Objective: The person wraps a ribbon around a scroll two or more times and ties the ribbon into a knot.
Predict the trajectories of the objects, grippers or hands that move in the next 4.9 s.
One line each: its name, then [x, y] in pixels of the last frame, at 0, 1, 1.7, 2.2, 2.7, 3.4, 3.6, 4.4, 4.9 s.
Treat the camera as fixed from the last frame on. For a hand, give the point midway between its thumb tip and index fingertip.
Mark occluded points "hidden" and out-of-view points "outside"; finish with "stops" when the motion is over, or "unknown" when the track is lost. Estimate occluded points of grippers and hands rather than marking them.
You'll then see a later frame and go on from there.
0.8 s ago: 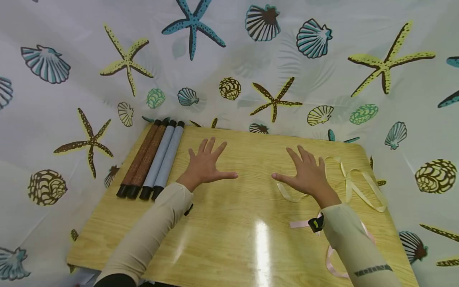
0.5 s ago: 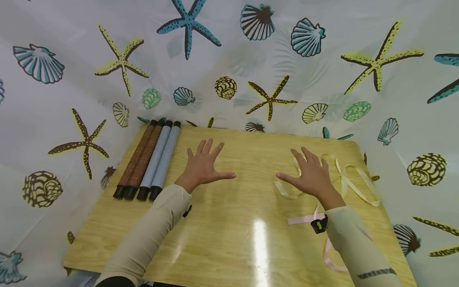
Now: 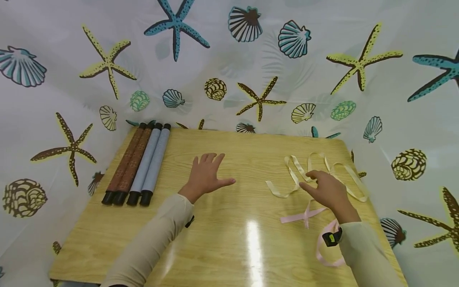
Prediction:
pink satin ribbon: [320, 246] [346, 218] [344, 213] [309, 212] [283, 225] [263, 215] [256, 211] stops
left hand: [230, 166] [273, 215] [273, 212] [230, 197] [186, 187] [162, 173] [157, 173] [157, 162] [159, 168]
right hand: [299, 178] [305, 210] [306, 211] [310, 206] [326, 206] [348, 207] [346, 208] [340, 216] [341, 219]

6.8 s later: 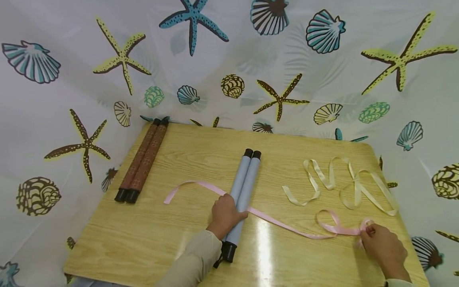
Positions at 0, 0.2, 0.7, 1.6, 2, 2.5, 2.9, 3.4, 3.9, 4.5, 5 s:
pink satin ribbon: [276, 222] [276, 223] [278, 223] [279, 223] [279, 223] [278, 221] [271, 219] [261, 211] [257, 209] [254, 209] [268, 178]
left hand: [240, 205] [240, 205] [226, 197] [207, 183] [208, 171] [203, 144] [198, 124] [194, 107] [209, 100] [246, 111] [252, 117]
right hand: [359, 228] [355, 225] [347, 223] [348, 224] [348, 219] [344, 205] [337, 177] [320, 125] [293, 102] [252, 116] [249, 116]

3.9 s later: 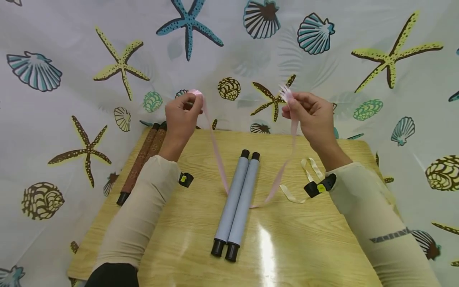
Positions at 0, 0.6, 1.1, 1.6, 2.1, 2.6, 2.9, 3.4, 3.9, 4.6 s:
pink satin ribbon: [255, 206] [253, 206] [265, 175] [267, 176] [263, 181] [264, 181] [256, 161] [242, 139] [243, 153] [239, 172]
left hand: [206, 102] [241, 112] [247, 117] [240, 123] [243, 124] [244, 132] [234, 130] [216, 132] [197, 136] [177, 144]
right hand: [286, 101] [247, 117] [245, 117] [247, 126] [248, 130] [246, 129] [255, 129] [280, 143] [297, 157] [318, 184]

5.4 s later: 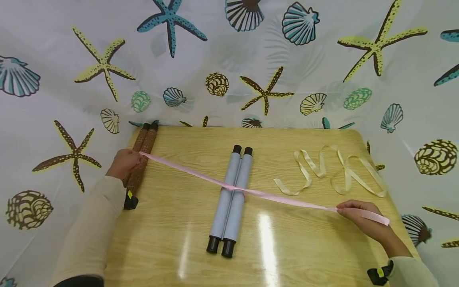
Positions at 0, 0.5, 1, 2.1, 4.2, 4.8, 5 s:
left hand: [145, 158] [146, 162] [186, 165] [206, 182] [220, 170] [223, 175] [223, 174]

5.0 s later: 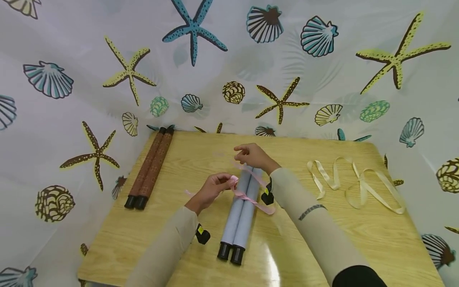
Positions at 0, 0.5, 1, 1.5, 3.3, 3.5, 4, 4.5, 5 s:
left hand: [236, 179] [246, 171] [242, 168] [239, 173] [255, 216] [247, 181] [244, 177] [240, 180] [238, 180]
right hand: [236, 152] [247, 172] [253, 172] [258, 172] [255, 171] [251, 174] [248, 178] [251, 198] [250, 199]

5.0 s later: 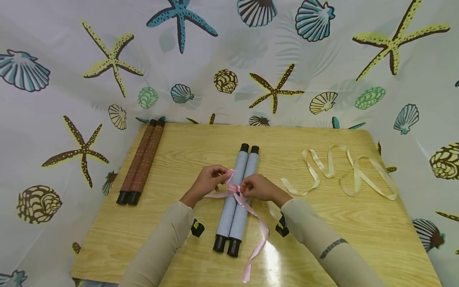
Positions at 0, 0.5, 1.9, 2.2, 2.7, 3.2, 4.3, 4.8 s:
pink satin ribbon: [236, 191] [235, 192] [239, 191] [240, 190] [242, 191] [242, 191] [245, 193] [248, 194]
left hand: [232, 173] [232, 174] [217, 171] [217, 170] [216, 169] [220, 164] [244, 187] [245, 187]
right hand: [244, 192] [244, 195] [275, 193] [281, 196] [285, 200] [283, 200] [300, 195] [302, 197]

